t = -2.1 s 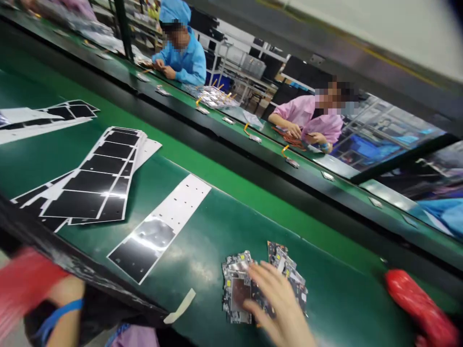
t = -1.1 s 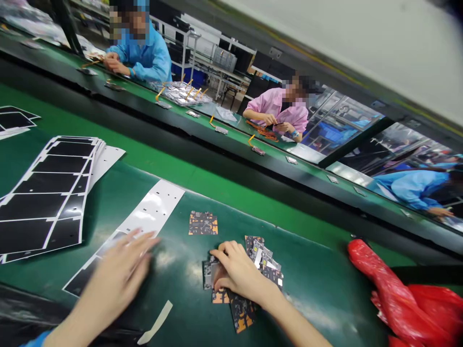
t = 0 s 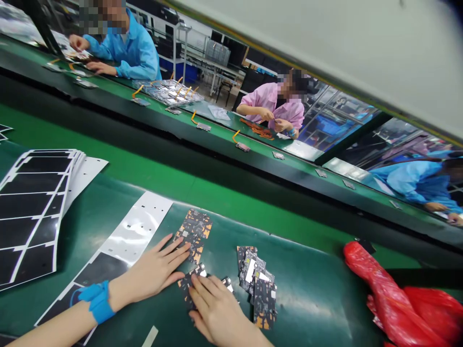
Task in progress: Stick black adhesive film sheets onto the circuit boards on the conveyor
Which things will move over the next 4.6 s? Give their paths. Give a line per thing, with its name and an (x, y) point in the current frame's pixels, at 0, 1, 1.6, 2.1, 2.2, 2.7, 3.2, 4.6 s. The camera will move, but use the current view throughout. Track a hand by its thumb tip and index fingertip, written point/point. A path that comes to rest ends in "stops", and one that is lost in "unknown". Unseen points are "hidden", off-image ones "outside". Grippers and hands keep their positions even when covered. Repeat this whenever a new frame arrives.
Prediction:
black circuit board: (196, 227) (178, 226) (180, 236) (176, 239) stops
black circuit board: (185, 258) (171, 256) (210, 248) (207, 254) stops
black circuit board: (195, 287) (186, 292) (165, 259) (172, 262) (170, 260) (162, 268) stops
black circuit board: (226, 289) (226, 289) (227, 304) (208, 290) (201, 286) (202, 291) stops
black circuit board: (246, 258) (246, 258) (246, 258) (246, 258) (246, 258) (253, 270) (247, 260) (235, 270)
black circuit board: (265, 302) (265, 302) (265, 302) (265, 302) (265, 302) (272, 309) (265, 282) (235, 306)
black circuit board: (252, 272) (252, 272) (252, 272) (252, 272) (252, 272) (252, 272) (252, 272) (280, 284)
left hand: (184, 274)/(191, 255) (179, 246)/(194, 235) (197, 273)/(206, 254) (171, 313)/(182, 276) (165, 313)/(180, 280) (246, 278)/(251, 259) (246, 269)/(244, 247) (238, 305)/(240, 263)
right hand: (189, 313)/(188, 288) (194, 303)/(190, 294) (228, 320)/(231, 278) (197, 327)/(199, 294) (201, 318)/(194, 295) (261, 292)/(258, 260) (288, 282)/(272, 275) (294, 286)/(282, 277)

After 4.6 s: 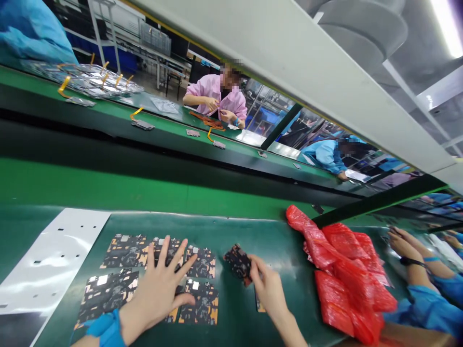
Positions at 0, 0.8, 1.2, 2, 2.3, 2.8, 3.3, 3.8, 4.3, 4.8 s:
white backing sheet with black films: (42, 278) (42, 278) (42, 278) outside (43, 341) (108, 343) (123, 335) (138, 338) (145, 327) outside
black adhesive film: (16, 330) (16, 330) (16, 330) outside (85, 316) (131, 314) (137, 309) (142, 323) (172, 336) (197, 261)
black circuit board: (239, 263) (199, 241) stops
black circuit board: (260, 297) (260, 290) (174, 237) (164, 237) stops
left hand: (198, 302)/(198, 258) (163, 295)/(167, 257) (154, 317)/(150, 264) outside outside (89, 339)/(100, 331) (112, 311)/(129, 292) (137, 272)/(151, 289) (149, 294)/(153, 296) (171, 289)/(175, 284)
right hand: (247, 261)/(238, 257) (259, 278)/(266, 282) (178, 228)/(177, 231) outside outside/(18, 342) (127, 318)/(122, 318) (164, 288)/(156, 296) (176, 303)/(160, 304) (190, 325)/(177, 333) (188, 278)/(198, 258)

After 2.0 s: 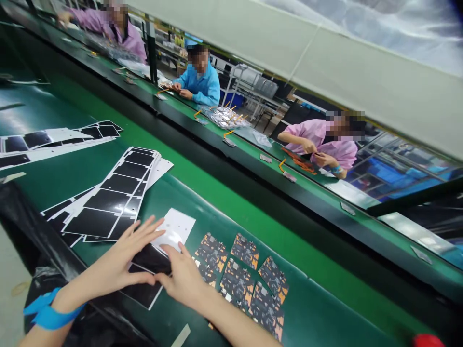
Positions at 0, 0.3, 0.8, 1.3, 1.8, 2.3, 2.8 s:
white backing sheet with black films: (159, 255) (194, 271) (236, 306) (246, 309) (245, 320) (250, 317) (237, 331)
black adhesive film: (153, 258) (193, 270) (225, 295) (231, 294) (227, 308) (257, 345) (274, 293)
black adhesive film: (141, 288) (167, 298) (230, 320) (253, 315) (249, 333) (237, 331) (225, 330)
left hand: (154, 272)/(163, 232) (191, 271)/(192, 267) (236, 294)/(240, 294) (246, 286)/(247, 280) (250, 267)/(247, 288) (251, 292)/(246, 295) (273, 304)/(265, 301)
right hand: (154, 278)/(160, 247) (197, 290)/(207, 263) (257, 300)/(254, 297) (280, 300)/(280, 302) (286, 322)/(266, 310) outside (287, 308)/(291, 295)

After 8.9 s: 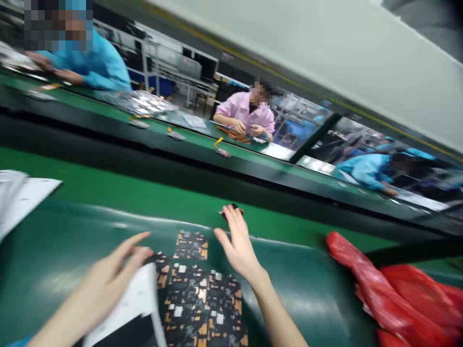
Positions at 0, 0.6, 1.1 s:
white backing sheet with black films: (130, 313) outside outside
black adhesive film: (231, 211) (242, 223) (242, 223)
black adhesive film: (130, 334) (169, 296) (176, 324)
black circuit board: (231, 211) (242, 223) (242, 223)
left hand: (142, 250)/(145, 238) (157, 322)/(163, 269) (171, 333)/(190, 314)
right hand: (211, 231)/(219, 207) (174, 287)/(179, 281) (197, 308)/(192, 311)

